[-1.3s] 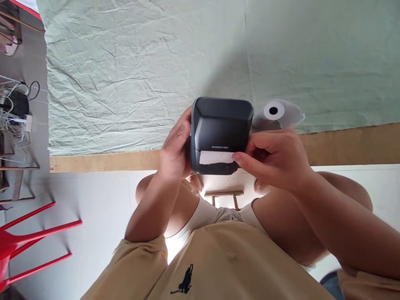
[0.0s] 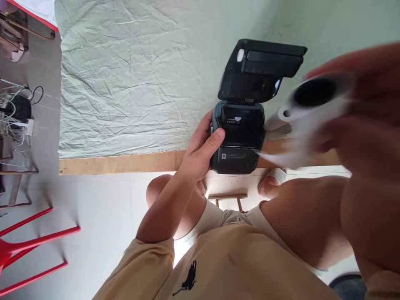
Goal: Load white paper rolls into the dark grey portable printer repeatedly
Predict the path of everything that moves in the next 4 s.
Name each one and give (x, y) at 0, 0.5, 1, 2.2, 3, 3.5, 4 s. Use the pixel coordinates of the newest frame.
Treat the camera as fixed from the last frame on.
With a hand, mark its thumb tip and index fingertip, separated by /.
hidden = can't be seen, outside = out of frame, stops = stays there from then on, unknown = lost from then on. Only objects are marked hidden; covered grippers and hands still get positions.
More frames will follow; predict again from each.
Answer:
thin white paper roll with wide black core: (309, 112) (351, 88) (320, 92) stops
thick white paper roll with small core: (281, 118) (281, 118) (281, 118) (275, 133) (240, 136) (241, 140) hidden
left hand: (221, 131)/(230, 114) (219, 132)/(230, 116) (227, 130)/(230, 117) (213, 138)/(232, 114) (228, 151)/(231, 115) (229, 163)/(212, 103) (222, 148)/(223, 113)
right hand: (321, 92)/(299, 99) (297, 97)/(313, 84) (294, 117)/(300, 87) (248, 152)/(258, 139) (243, 157)/(239, 159) (286, 133)/(302, 70) (245, 144)/(241, 108)

